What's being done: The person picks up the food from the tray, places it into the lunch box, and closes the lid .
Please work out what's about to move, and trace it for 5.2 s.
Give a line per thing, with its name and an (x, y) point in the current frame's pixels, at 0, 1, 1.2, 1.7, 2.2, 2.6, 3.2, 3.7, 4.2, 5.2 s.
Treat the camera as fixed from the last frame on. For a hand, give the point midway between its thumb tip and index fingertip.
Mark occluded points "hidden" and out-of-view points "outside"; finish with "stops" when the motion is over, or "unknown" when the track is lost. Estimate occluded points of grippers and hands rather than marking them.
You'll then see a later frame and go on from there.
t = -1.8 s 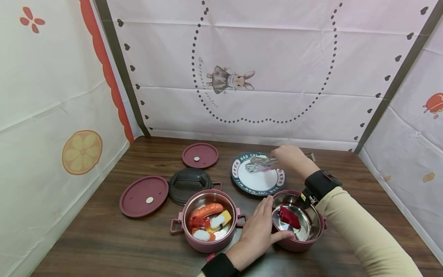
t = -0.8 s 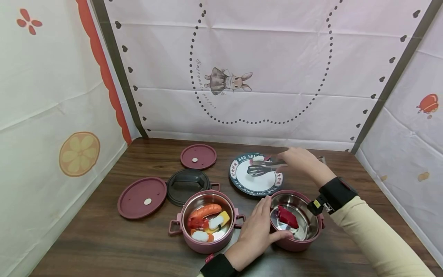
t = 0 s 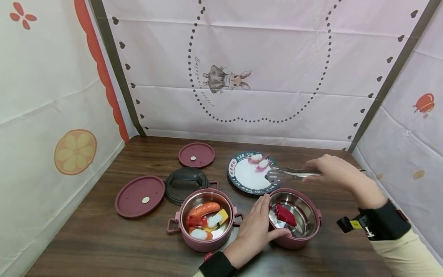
metal tongs: (311, 173) (335, 192) (334, 191) (322, 173) (305, 151) (286, 144) (274, 145) (281, 145) (293, 142) (319, 175)
dark green and white sushi piece: (272, 177) (288, 201) (292, 209) stops
pink and white sushi piece: (262, 165) (262, 165) (262, 165) (262, 165) (262, 165) (262, 165) (263, 167) (264, 167) (272, 166) (296, 208)
right hand: (292, 177) (316, 195) (315, 193) (301, 174) (289, 153) (272, 148) (264, 152) (271, 153) (280, 151) (305, 182)

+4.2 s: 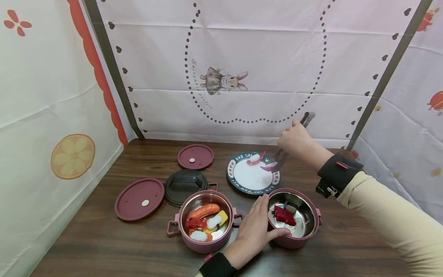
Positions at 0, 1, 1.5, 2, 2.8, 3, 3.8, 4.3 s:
metal tongs: (291, 142) (316, 174) (316, 183) (312, 171) (299, 146) (296, 142) (275, 139) (274, 140)
pink and white sushi piece: (271, 165) (295, 207) (297, 230) stops
right hand: (278, 151) (303, 181) (305, 185) (300, 175) (285, 152) (281, 150) (262, 144) (260, 146)

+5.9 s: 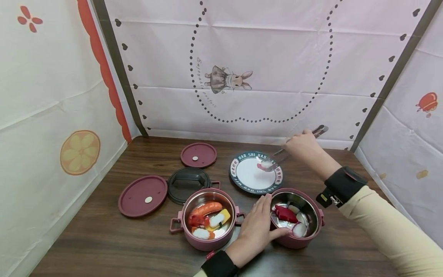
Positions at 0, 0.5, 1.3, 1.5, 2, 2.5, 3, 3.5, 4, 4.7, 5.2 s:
metal tongs: (294, 146) hidden hidden hidden (361, 186) (354, 196) (351, 207) (354, 210) (353, 211) (344, 213) (344, 213)
pink and white shrimp sushi: (266, 165) (274, 176) (283, 211) stops
right hand: (279, 151) (296, 161) (318, 182) (322, 175) (328, 183) (327, 194) (326, 202) (326, 201) (326, 202) (324, 173) (301, 141)

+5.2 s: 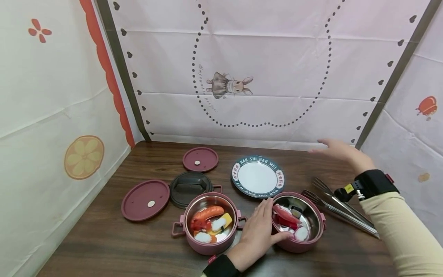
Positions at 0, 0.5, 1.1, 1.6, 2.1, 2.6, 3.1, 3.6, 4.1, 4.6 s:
round maroon lid: (201, 159) (201, 159) (201, 159) (201, 159) (201, 159) (200, 160) (207, 162) (216, 159) (234, 154) (264, 165)
right hand: (301, 145) (270, 131) (243, 133) (235, 136) (219, 153) (207, 166) (211, 172) (218, 167) (238, 167) (271, 180)

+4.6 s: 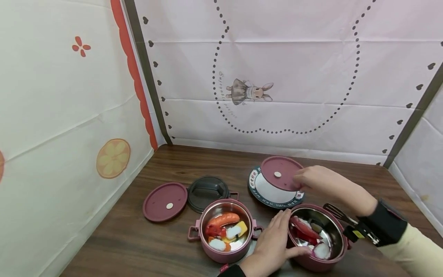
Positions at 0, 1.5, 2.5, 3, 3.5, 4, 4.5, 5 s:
round maroon lid: (282, 172) (317, 228) stops
left hand: (291, 226) (289, 226) (306, 226) (305, 225) (301, 224) (242, 182) (167, 172) (153, 195)
right hand: (289, 189) (326, 253) (312, 226) stops

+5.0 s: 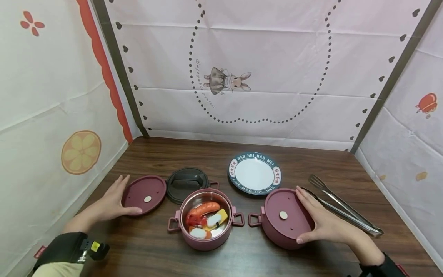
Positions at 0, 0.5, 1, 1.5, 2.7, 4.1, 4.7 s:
round maroon lid: (144, 195) (144, 195) (144, 195) (141, 182) (206, 210) (208, 214) (208, 214)
left hand: (128, 191) (133, 194) (134, 194) (130, 181) (194, 207) (198, 213) (197, 213)
right hand: (284, 212) (285, 211) (285, 212) (286, 212) (285, 211) (242, 191) (208, 209)

